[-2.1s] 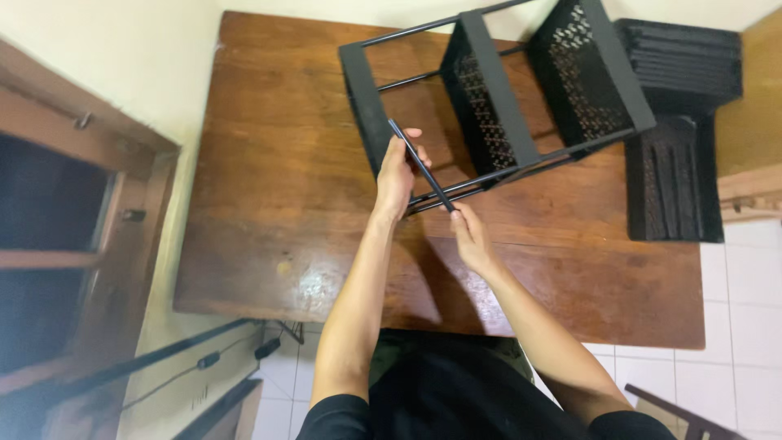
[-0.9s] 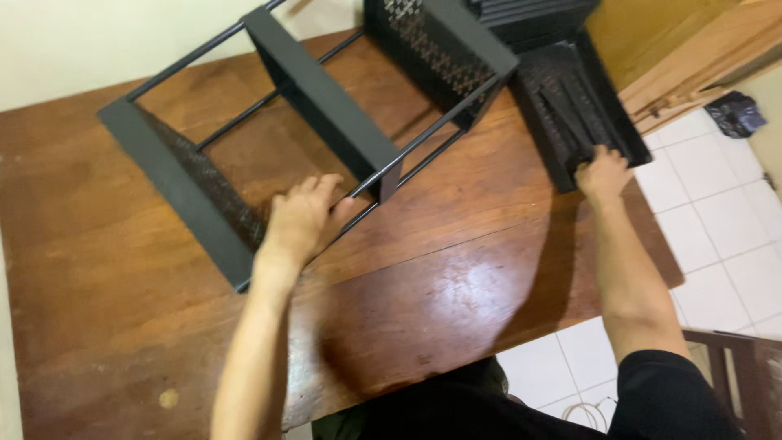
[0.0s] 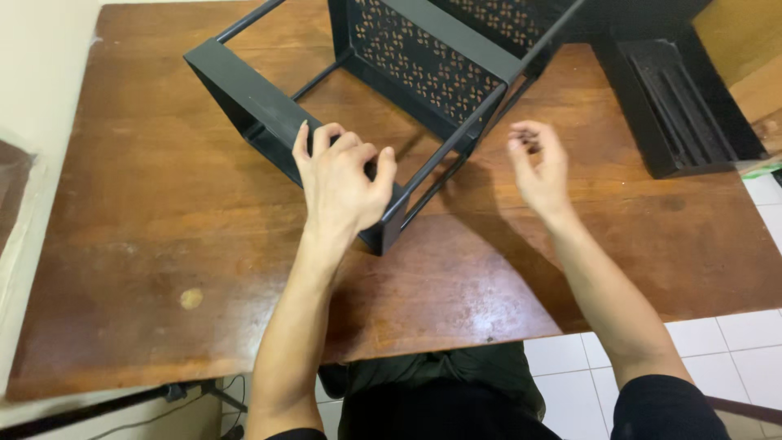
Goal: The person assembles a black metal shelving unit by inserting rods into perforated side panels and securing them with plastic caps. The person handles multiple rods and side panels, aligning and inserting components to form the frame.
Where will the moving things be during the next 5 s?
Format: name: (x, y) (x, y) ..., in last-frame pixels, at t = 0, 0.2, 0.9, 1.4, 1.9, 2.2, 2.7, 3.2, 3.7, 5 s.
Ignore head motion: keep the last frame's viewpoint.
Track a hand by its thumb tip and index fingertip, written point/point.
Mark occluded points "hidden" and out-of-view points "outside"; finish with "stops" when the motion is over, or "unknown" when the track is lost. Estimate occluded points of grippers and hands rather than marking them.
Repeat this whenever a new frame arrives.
black three-tier shelving unit: (409, 67) (383, 81) (329, 91) (348, 98) (371, 70) (347, 88) (346, 74) (336, 74) (336, 79) (319, 89)
left hand: (390, 150)/(376, 160) (392, 159)/(374, 172) (298, 232)/(285, 188) (493, 205)/(475, 182) (511, 199)/(491, 189) (521, 197)/(503, 194) (522, 192)/(493, 201) (507, 190)/(477, 185) (516, 190)/(475, 176) (387, 217)/(384, 194)
right hand: (514, 142)/(518, 127) (453, 196)/(465, 146) (515, 151)/(501, 116) (522, 186)/(505, 141) (510, 200)/(515, 169) (517, 200)/(516, 175) (514, 194)/(516, 169) (516, 189)/(521, 168) (515, 187)/(520, 168) (500, 179)/(502, 184)

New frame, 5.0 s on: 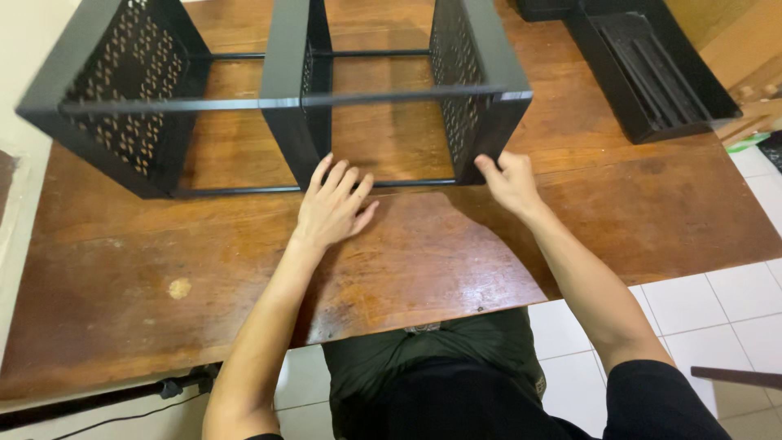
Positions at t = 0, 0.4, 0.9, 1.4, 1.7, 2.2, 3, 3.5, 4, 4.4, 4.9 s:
black three-tier shelving unit: (297, 79) (279, 52) (302, 40) (315, 26) (308, 22) (302, 37) (303, 65) (305, 73) (301, 58) (298, 61) (276, 73)
left hand: (373, 199)/(368, 175) (379, 135)/(367, 121) outside (307, 24)/outside (341, 126)/(291, 92) (334, 105)/(281, 79) (307, 77)/(269, 39) (464, 186)/(440, 180) (484, 191)/(442, 197) (462, 197)/(422, 186) (446, 181)/(400, 174)
right hand: (480, 157)/(483, 163) (558, 60)/(515, 52) (499, 87)/(491, 71) (482, 101)/(475, 89) (471, 115)/(464, 110) (504, 81)/(490, 93) (498, 125)/(504, 129) (463, 192)/(458, 159) (465, 192)/(463, 171) (474, 194)/(458, 158) (643, 127)/(651, 108)

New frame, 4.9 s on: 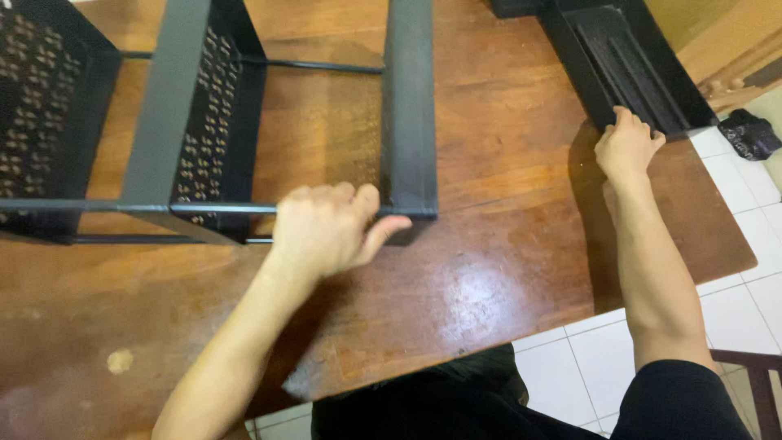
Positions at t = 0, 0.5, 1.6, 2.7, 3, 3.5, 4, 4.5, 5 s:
black three-tier shelving unit: (195, 116) (132, 149) (130, 86) (150, 106) (193, 112) (215, 112) (213, 114) (225, 107) (281, 107)
black perforated tray with rods: (626, 67) (544, 107) (412, 23) outside outside stops
left hand: (406, 223)/(355, 216) (333, 200)/(272, 214) (322, 209)/(258, 216) (364, 210)/(352, 191) (415, 222)/(397, 214) (429, 227)/(396, 224) (426, 229)/(392, 223) (437, 197)/(407, 189) (470, 144)/(468, 127)
right hand: (610, 131)/(618, 111) (560, 181)/(548, 163) (467, 62)/(467, 56) (447, 11)/outside (429, 243)/(409, 185) (415, 226)/(417, 196) (418, 227)/(428, 208) (424, 181)/(488, 134) (489, 113)/(526, 114)

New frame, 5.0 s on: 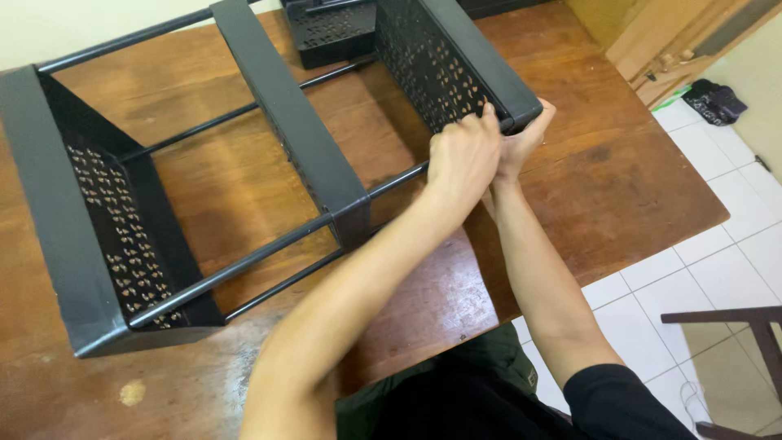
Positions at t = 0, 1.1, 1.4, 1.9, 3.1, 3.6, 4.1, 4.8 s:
black three-tier shelving unit: (293, 128) (307, 127) (305, 128) (284, 124) (271, 126) (258, 126) (199, 127) (189, 135)
left hand: (479, 135)/(475, 120) (499, 149)/(473, 152) (497, 151)/(471, 157) (479, 167)/(447, 168) (448, 217)/(406, 216) (446, 225)/(444, 226) (288, 161)/(327, 194) (286, 145)/(314, 190)
right hand: (491, 104)/(527, 99) (505, 106)/(537, 106) (504, 106)/(537, 104) (486, 125)/(544, 103) (459, 210)/(467, 197) (449, 209)/(453, 194) (393, 182)/(393, 168) (386, 181)/(385, 168)

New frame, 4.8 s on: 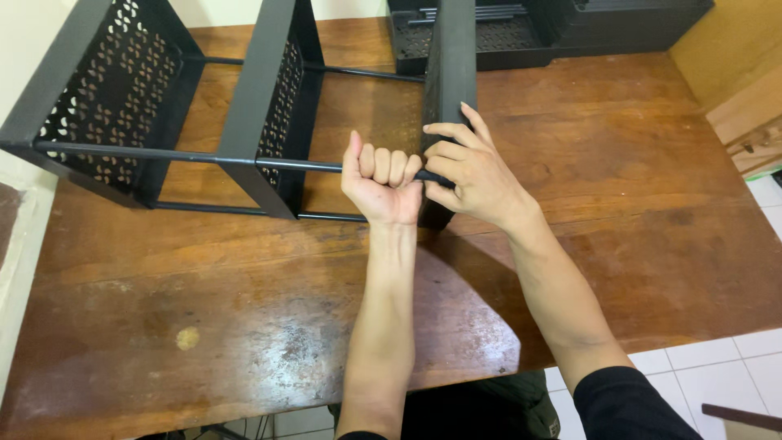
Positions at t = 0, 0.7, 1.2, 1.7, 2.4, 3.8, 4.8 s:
black three-tier shelving unit: (271, 104) (272, 104) (271, 99) (276, 92) (279, 101) (430, 131) (424, 124)
left hand: (349, 131)/(363, 177) (339, 153)/(315, 160) (444, 190)/(405, 192) (442, 192)/(406, 191) (440, 190)/(404, 179) (667, 166)/(646, 168) (664, 170)/(633, 174)
right hand: (429, 186)/(432, 173) (433, 184)/(439, 174) (431, 193)/(433, 170) (434, 191)/(440, 171) (435, 192)/(443, 174) (642, 135)/(706, 141) (641, 128)/(707, 139)

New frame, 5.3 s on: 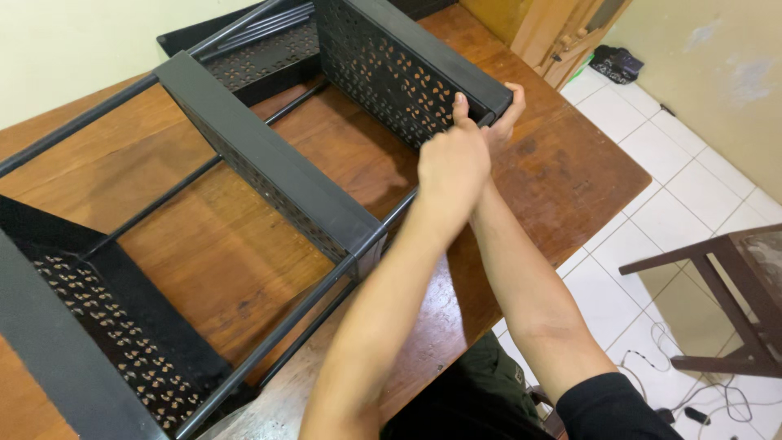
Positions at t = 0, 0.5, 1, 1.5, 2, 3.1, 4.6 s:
black three-tier shelving unit: (266, 165) (205, 207) (130, 228) (157, 220) (71, 264) outside outside
left hand: (483, 127)/(463, 134) (432, 205)/(409, 196) (376, 257)/(358, 282) (386, 258)/(357, 269) (281, 288)/(251, 282) outside (30, 297)/(25, 332)
right hand: (461, 93)/(510, 85) (437, 194)/(448, 149) (379, 260)/(391, 244) (394, 254)/(398, 242) (321, 276)/(325, 264) (83, 367)/(37, 353) (80, 366)/(29, 346)

